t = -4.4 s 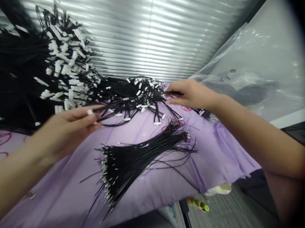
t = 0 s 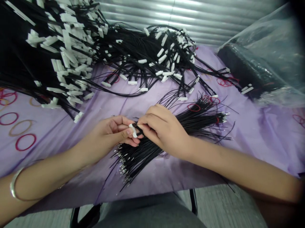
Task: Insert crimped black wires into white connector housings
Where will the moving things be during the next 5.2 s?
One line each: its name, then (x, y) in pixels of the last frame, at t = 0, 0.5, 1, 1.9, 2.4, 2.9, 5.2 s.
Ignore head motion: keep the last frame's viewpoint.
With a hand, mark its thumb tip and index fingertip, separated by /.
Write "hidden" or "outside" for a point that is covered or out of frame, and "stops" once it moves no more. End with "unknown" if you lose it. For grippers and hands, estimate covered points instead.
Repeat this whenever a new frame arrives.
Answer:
white connector housing with black wires: (133, 130) (132, 126) (132, 123) (132, 127) (133, 128) (133, 128) (111, 103)
crimped black wire: (224, 179) (224, 179) (218, 162) (175, 118) (176, 120) (176, 117) hidden
right hand: (139, 125)/(138, 126) (249, 172)/(248, 175) (245, 194)/(233, 190) (145, 126)/(146, 130) (145, 125)/(147, 129) (144, 126)/(146, 130) (276, 115)/(251, 103)

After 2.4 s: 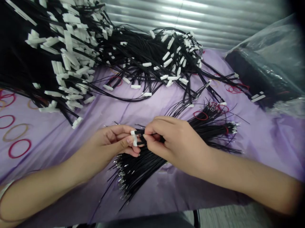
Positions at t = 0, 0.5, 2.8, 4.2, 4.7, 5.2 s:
white connector housing with black wires: (134, 138) (135, 139) (110, 113) (120, 121) (125, 128) (127, 130)
crimped black wire: hidden hidden (276, 126) (180, 136) (179, 124) (176, 119)
left hand: (139, 138)/(143, 139) (140, 139)/(142, 138) (115, 112)/(116, 114) (126, 121)/(126, 121) (131, 128)/(133, 128) (131, 132)/(133, 134)
right hand: (148, 137)/(150, 141) (146, 137)/(149, 141) outside/(273, 118) (139, 140)/(131, 139) (141, 131)/(138, 134) (143, 125)/(140, 127)

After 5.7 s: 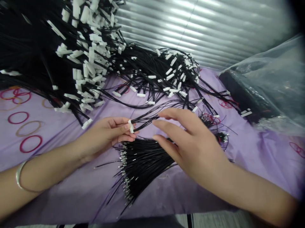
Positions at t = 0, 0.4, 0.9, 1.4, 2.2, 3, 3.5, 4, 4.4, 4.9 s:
white connector housing with black wires: (131, 127) (130, 125) (133, 131) (133, 131) (134, 132) (128, 124) (130, 125) (134, 133) stops
crimped black wire: hidden (181, 135) (179, 128) (178, 127) (176, 125) hidden hidden hidden hidden hidden
crimped black wire: hidden hidden hidden hidden hidden hidden (183, 132) (191, 136) (192, 139) (191, 139)
left hand: (136, 127)/(136, 128) (134, 125)/(134, 127) (137, 132)/(138, 134) (138, 133)/(136, 136) (137, 134)/(138, 136) (132, 123)/(133, 121) (133, 125)/(135, 122) (138, 132)/(141, 131) (138, 135)/(142, 134) (138, 135)/(144, 134)
right hand: (156, 134)/(152, 124) (150, 137)/(149, 141) (145, 131)/(144, 132) (145, 130)/(143, 131) (143, 133)/(140, 133) (158, 140)/(149, 138) (147, 131)/(146, 131) (148, 132)/(146, 133) (146, 131)/(144, 134) (147, 133)/(146, 136)

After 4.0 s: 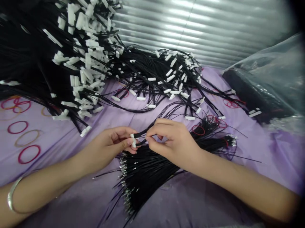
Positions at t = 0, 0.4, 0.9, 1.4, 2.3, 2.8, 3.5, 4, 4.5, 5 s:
white connector housing with black wires: (133, 141) (134, 141) (133, 140) (134, 141) (122, 121) (126, 130) (132, 137) (132, 140) stops
crimped black wire: hidden hidden hidden hidden (180, 149) (178, 155) (179, 159) (192, 150) (195, 150) (191, 148)
left hand: (138, 140)/(141, 138) (138, 142)/(142, 141) (138, 143)/(144, 141) (139, 142)/(144, 141) (125, 120)/(129, 113) (130, 129)/(131, 123) (133, 136)/(138, 128) (135, 140)/(141, 132) (135, 141)/(140, 134) (136, 141)/(142, 136)
right hand: (148, 139)/(146, 141) (146, 138)/(144, 142) (147, 140)/(146, 143) (147, 141)/(145, 146) (139, 153)/(139, 155) (135, 158)/(132, 159) (130, 160)/(132, 166) (147, 140)/(145, 145) (149, 141)/(148, 149) (148, 141)/(146, 147)

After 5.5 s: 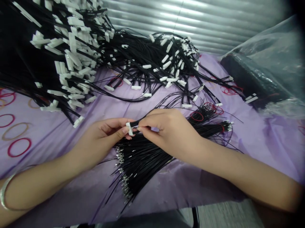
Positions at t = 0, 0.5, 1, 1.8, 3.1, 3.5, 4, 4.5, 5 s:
white connector housing with black wires: (130, 129) (131, 131) (121, 118) (116, 114) (117, 113) (119, 115) (122, 121) (126, 126) (126, 127)
crimped black wire: hidden hidden hidden hidden (175, 142) (174, 137) (181, 135) (178, 136) (185, 133)
left hand: (132, 128)/(137, 129) (133, 131)/(138, 129) (124, 116)/(129, 110) (121, 112)/(126, 106) (122, 114)/(123, 105) (122, 116)/(125, 106) (126, 121)/(128, 112) (130, 128)/(132, 121) (131, 128)/(133, 122)
right hand: (141, 127)/(140, 134) (140, 128)/(139, 133) (141, 132)/(133, 126) (135, 148)/(134, 148) (133, 148)/(136, 150) (136, 141)/(135, 145) (140, 134)/(138, 136) (142, 132)/(143, 138) (142, 126)/(146, 132)

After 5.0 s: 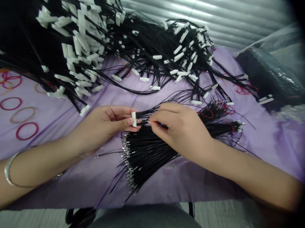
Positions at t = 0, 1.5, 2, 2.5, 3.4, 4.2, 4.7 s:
white connector housing with black wires: (134, 119) (133, 123) (131, 124) (133, 123) (134, 123) (129, 109) (131, 103)
left hand: (139, 121)/(141, 115) (137, 123)/(142, 123) (136, 124)/(138, 125) (136, 124)/(140, 124) (137, 124)/(140, 124) (135, 110)/(136, 107) (134, 104)/(138, 98)
right hand: (152, 120)/(154, 126) (150, 130)/(146, 126) (149, 128)/(146, 126) (147, 128)/(147, 126) (143, 129)/(146, 130) (145, 141)/(145, 146) (142, 134)/(143, 134)

